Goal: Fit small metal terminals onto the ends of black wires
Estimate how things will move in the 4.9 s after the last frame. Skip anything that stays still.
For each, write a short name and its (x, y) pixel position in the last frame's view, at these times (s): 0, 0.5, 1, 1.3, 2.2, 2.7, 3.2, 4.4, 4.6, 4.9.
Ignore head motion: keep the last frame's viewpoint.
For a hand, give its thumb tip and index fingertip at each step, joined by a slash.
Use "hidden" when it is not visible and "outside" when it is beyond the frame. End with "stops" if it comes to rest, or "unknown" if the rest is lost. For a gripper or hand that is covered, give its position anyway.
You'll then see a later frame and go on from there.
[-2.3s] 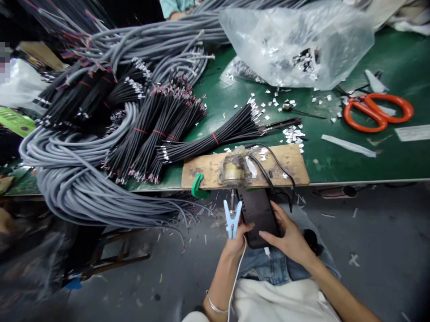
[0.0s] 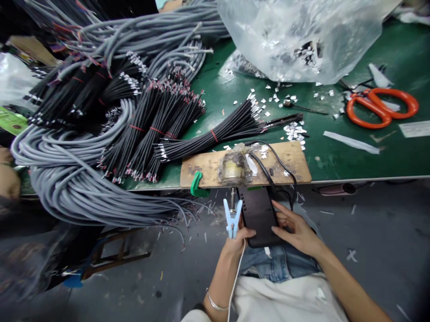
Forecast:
left hand: (256, 233)/(251, 203) (254, 230)/(249, 202) (256, 226)/(250, 201) (258, 225)/(250, 201) (254, 223)/(251, 204) (254, 225)/(250, 203) (252, 229)/(249, 201) (250, 242)/(249, 205) (247, 238)/(245, 202) (244, 233)/(245, 205)
right hand: (273, 225)/(268, 200) (271, 223)/(268, 200) (267, 219)/(268, 202) (268, 216)/(268, 202) (268, 218)/(269, 203) (269, 218)/(269, 204) (268, 209)/(268, 205) (256, 212)/(256, 191) (267, 212)/(269, 191) (270, 220)/(273, 198)

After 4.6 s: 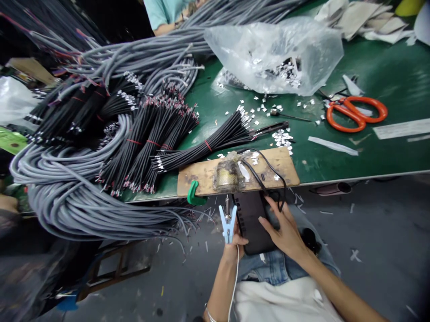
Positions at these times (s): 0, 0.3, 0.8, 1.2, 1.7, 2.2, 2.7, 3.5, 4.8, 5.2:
left hand: (245, 243)/(242, 207) (243, 239)/(243, 210) (246, 242)/(246, 206) (246, 240)/(243, 204) (245, 240)/(242, 206) (254, 239)/(245, 207) (250, 230)/(244, 206) (250, 234)/(244, 208) (239, 241)/(244, 213) (242, 243)/(243, 210)
right hand: (263, 216)/(264, 195) (267, 224)/(269, 201) (265, 228)/(261, 209) (265, 234)/(265, 206) (264, 236)/(263, 206) (263, 227)/(262, 209) (265, 220)/(263, 210) (271, 220)/(271, 206) (263, 248)/(263, 210) (267, 234)/(264, 214)

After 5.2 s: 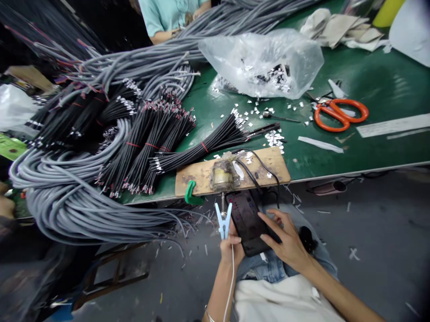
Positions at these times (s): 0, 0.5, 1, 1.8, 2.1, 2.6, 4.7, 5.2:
right hand: (264, 232)/(260, 212) (262, 232)/(256, 218) (269, 225)/(270, 204) (269, 224)/(263, 212) (267, 225)/(262, 215) (267, 226)/(260, 216) unknown

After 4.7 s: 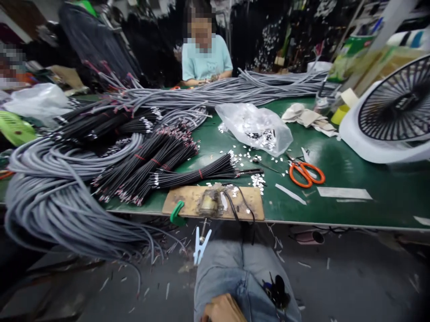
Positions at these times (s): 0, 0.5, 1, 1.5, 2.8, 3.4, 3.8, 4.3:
small dark snips: (253, 172) (253, 172) (253, 172) (258, 163) (252, 156) (252, 161) (257, 156) (259, 155)

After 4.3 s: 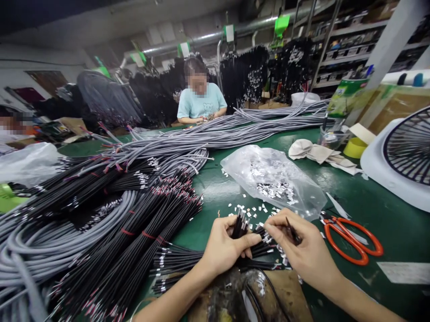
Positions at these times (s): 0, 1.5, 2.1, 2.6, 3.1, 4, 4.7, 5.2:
small dark snips: (292, 233) (282, 238) (286, 241) (280, 238) (280, 238) (290, 237) (297, 223) (280, 240)
left hand: (264, 238)/(249, 242) (257, 235)/(250, 246) (253, 233)/(244, 250) (253, 233)/(243, 247) (252, 235)/(241, 249) (255, 234)/(249, 247) (254, 228)/(247, 234) (251, 232)/(249, 237)
right hand: (268, 228)/(267, 237) (267, 236)/(256, 234) (268, 235)/(257, 226) (274, 236)/(264, 222) (276, 235)/(266, 222) (267, 235)/(261, 223) (278, 216)/(276, 224) (271, 238)/(259, 236)

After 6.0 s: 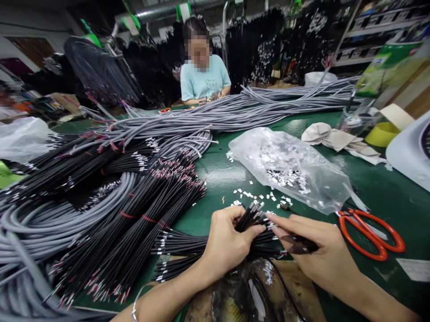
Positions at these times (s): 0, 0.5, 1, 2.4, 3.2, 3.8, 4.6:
small dark snips: (298, 240) (294, 232) (293, 233) (302, 217) (321, 209) (298, 234) (294, 230)
left hand: (262, 226)/(247, 233) (261, 223)/(243, 233) (260, 223)/(242, 233) (267, 228)/(254, 243) (264, 220)/(251, 232) (265, 221)/(259, 230) (265, 221)/(245, 232)
right hand: (283, 231)/(266, 218) (283, 226)/(275, 210) (282, 227)/(275, 211) (284, 219)/(278, 206) (301, 206)/(293, 207) (284, 224)/(267, 212) (289, 225)/(281, 207)

